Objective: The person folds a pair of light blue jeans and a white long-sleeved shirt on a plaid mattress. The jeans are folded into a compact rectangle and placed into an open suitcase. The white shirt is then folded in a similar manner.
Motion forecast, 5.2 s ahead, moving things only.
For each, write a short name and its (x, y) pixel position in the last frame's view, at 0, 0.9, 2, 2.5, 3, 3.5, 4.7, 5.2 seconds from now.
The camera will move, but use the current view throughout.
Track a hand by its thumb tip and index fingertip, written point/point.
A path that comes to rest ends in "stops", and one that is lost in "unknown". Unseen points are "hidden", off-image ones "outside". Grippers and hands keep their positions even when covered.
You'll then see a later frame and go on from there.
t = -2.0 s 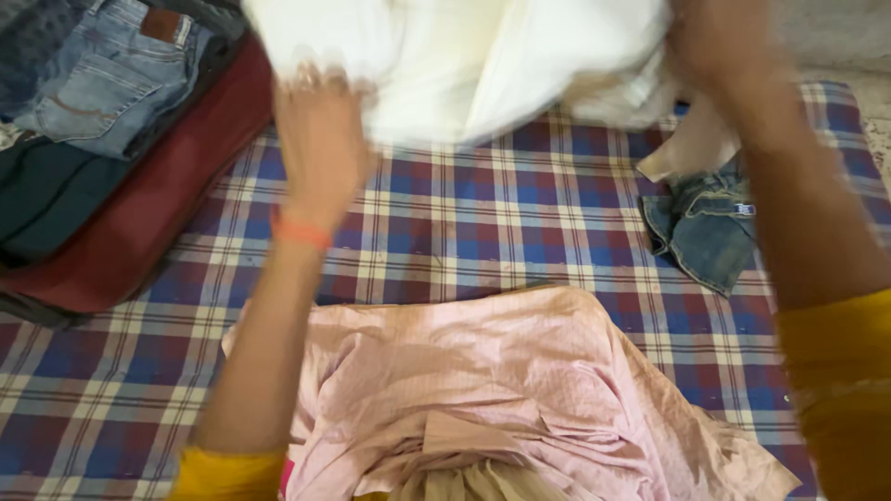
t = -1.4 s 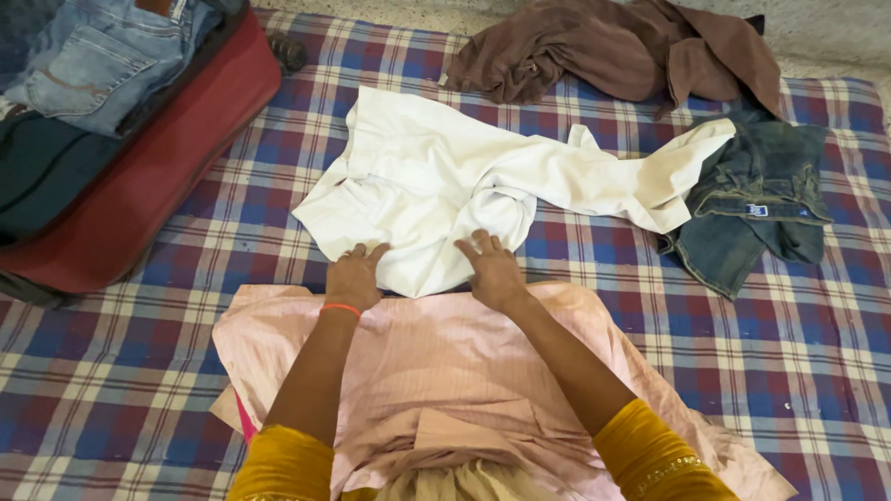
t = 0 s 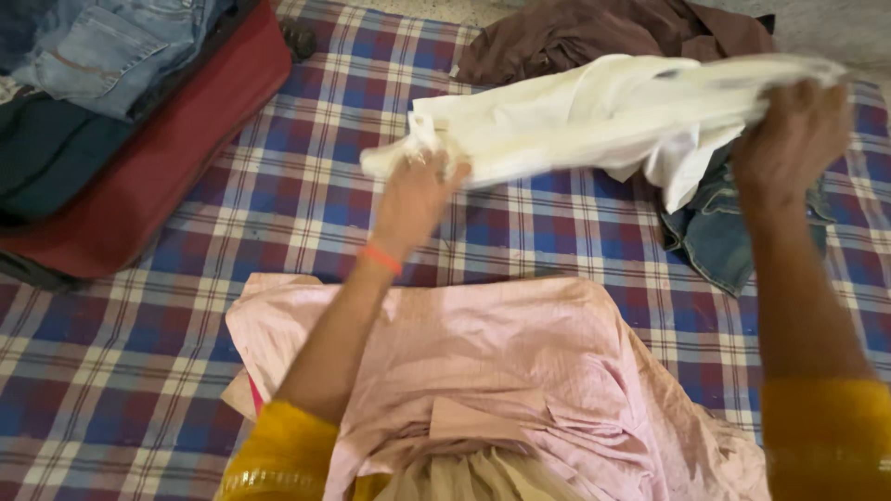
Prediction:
white trousers: (592, 118) (549, 196) (534, 172) (494, 131) (481, 179) (488, 185) stops
left hand: (434, 193)/(458, 175) (422, 247)/(414, 237) (428, 222)/(426, 210) (366, 190)/(358, 183) (393, 277)/(396, 254) (377, 278)/(398, 245) (397, 283)/(399, 223) (393, 287)/(394, 204)
right hand: (755, 111)/(763, 104) (442, 170)/(424, 152) (436, 159)/(413, 152) (398, 114)/(359, 88) (431, 251)/(416, 239) (546, 280)/(534, 261) (487, 244)/(472, 225) (484, 232)/(484, 209)

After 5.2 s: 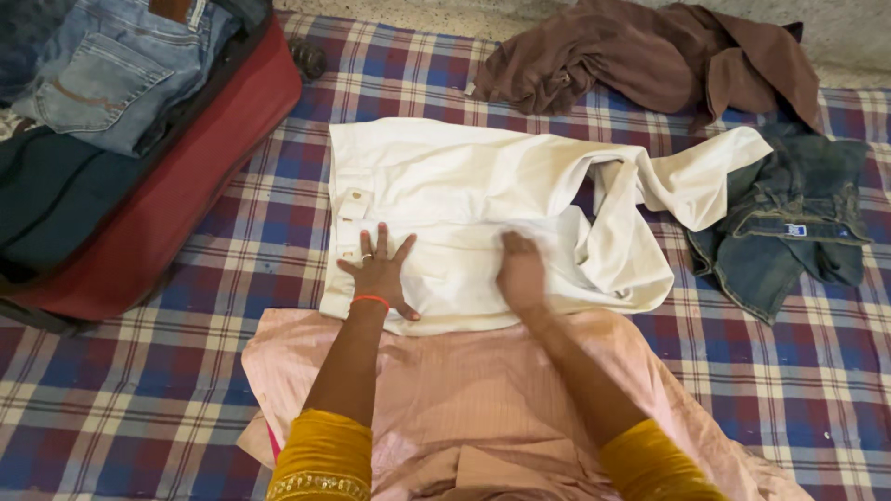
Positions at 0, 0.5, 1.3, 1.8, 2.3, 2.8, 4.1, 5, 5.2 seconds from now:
white trousers: (512, 220) (509, 221) (493, 211) (494, 189) stops
left hand: (413, 324)/(412, 237) (411, 303)/(403, 227) (377, 145)/(368, 136) (417, 192)/(411, 166) (415, 192)/(412, 167) (432, 232)/(425, 207) (452, 249)/(428, 224) (380, 245)/(373, 218) (379, 244)/(371, 217)
right hand: (506, 264)/(505, 239) (546, 246)/(558, 234) (532, 128)/(536, 115) (446, 211)/(450, 175) (428, 241)/(432, 203) (457, 246)/(474, 217) (506, 237)/(528, 212) (390, 272)/(395, 236) (426, 257)/(434, 221)

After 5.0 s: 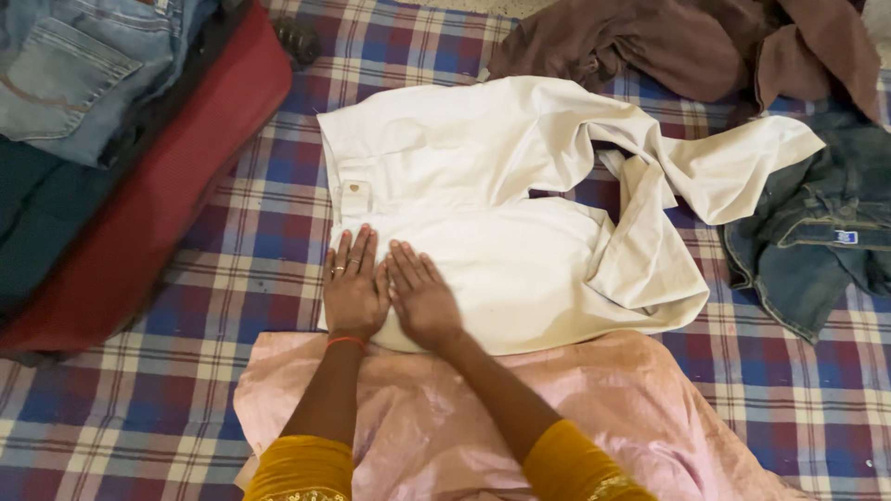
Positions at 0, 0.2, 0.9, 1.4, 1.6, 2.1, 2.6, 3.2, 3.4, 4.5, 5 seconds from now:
white trousers: (518, 206) (518, 206) (518, 206) (518, 206) (501, 206) (510, 203) (543, 273) (543, 264) (541, 253) (504, 198) (504, 201)
left hand: (381, 265)/(373, 234) (379, 265)/(370, 233) (402, 254)/(400, 225) (413, 161)/(393, 127) (406, 158)/(380, 106) (365, 148)/(376, 126) (347, 311)/(368, 300) (343, 313)/(363, 288) (341, 308)/(359, 284) (310, 296)/(313, 285) (404, 266)/(383, 222)
right hand: (392, 294)/(398, 254) (433, 278)/(442, 238) (414, 243)/(423, 201) (467, 151)/(468, 116) (472, 127)/(481, 87) (531, 143)/(522, 126) (540, 338)/(519, 324) (529, 339)/(521, 320) (543, 318)/(538, 302) (498, 297)/(497, 287) (407, 265)/(400, 224)

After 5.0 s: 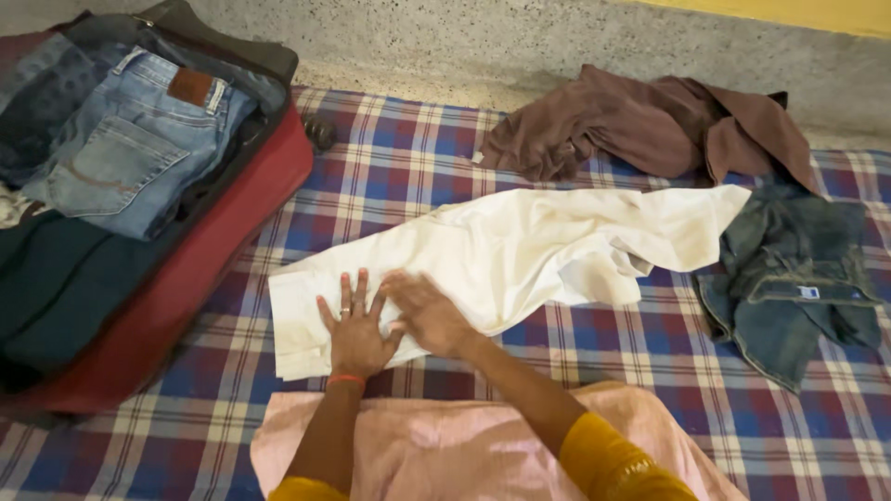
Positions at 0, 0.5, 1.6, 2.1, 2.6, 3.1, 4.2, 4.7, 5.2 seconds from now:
white trousers: (494, 257) (494, 257) (494, 257) (494, 257) (494, 257) (494, 257) (494, 257) (502, 255) (482, 276)
left hand: (405, 322)/(384, 282) (406, 312)/(378, 273) (405, 310)/(381, 273) (407, 309)/(384, 275) (405, 299)/(386, 260) (384, 289)/(367, 254) (416, 297)/(392, 273) (391, 368)/(401, 319) (319, 362)/(351, 334)
right hand: (407, 320)/(400, 282) (448, 219)/(456, 205) (433, 225)/(449, 195) (484, 255)/(504, 225) (481, 258)/(501, 228) (392, 287)/(398, 251) (472, 275)/(493, 244) (516, 332)/(507, 293) (504, 358)/(490, 336)

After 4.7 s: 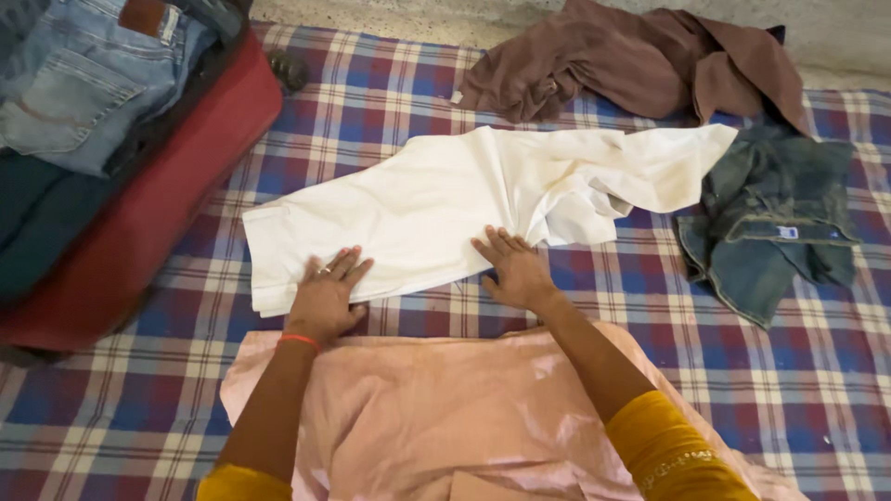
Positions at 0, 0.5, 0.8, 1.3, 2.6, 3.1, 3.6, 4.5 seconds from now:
white trousers: (473, 202) (453, 223) (443, 240) (442, 232) (440, 239) (433, 234) (438, 247) (439, 246)
left hand: (361, 310)/(371, 262) (288, 304)/(321, 278) (307, 319)/(328, 294) (454, 323)/(453, 285) (439, 310)/(440, 302) (425, 292)/(424, 258) (429, 322)/(403, 223) (432, 321)/(402, 219)
right hand: (485, 277)/(478, 239) (472, 301)/(459, 279) (463, 322)/(446, 301) (581, 270)/(573, 239) (570, 268)/(557, 261) (465, 297)/(457, 272) (494, 263)/(499, 236) (492, 212)/(495, 192)

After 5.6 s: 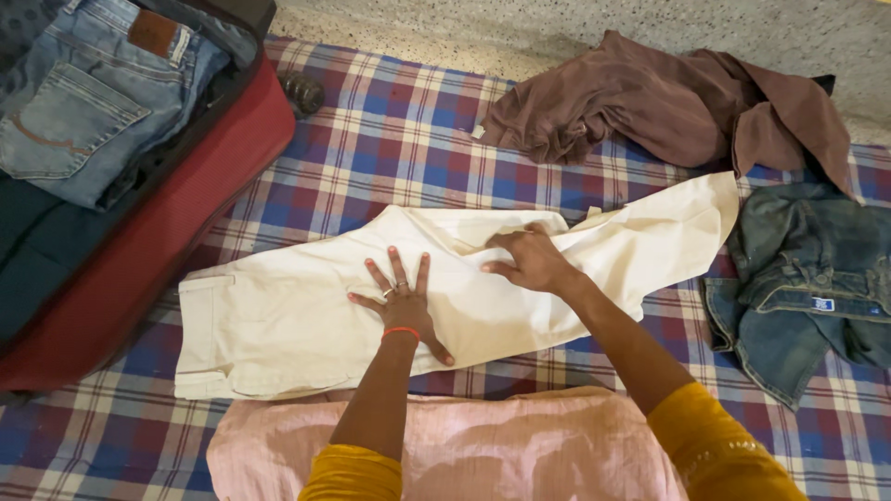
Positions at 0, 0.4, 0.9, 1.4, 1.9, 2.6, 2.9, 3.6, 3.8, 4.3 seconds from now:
left hand: (447, 363)/(423, 251) (449, 362)/(425, 253) (463, 346)/(426, 253) (440, 229)/(412, 197) (434, 306)/(410, 270) (436, 309)/(413, 272) (437, 309)/(414, 271) (448, 279)/(435, 253) (483, 243)/(473, 215) (451, 233)/(444, 214)
right hand: (497, 257)/(501, 245) (500, 246)/(495, 227) (513, 258)/(532, 228) (511, 263)/(530, 233) (511, 256)/(529, 227) (465, 247)/(495, 215) (500, 297)/(521, 259) (504, 365)/(496, 330) (505, 363)/(493, 330) (490, 351)/(480, 333)

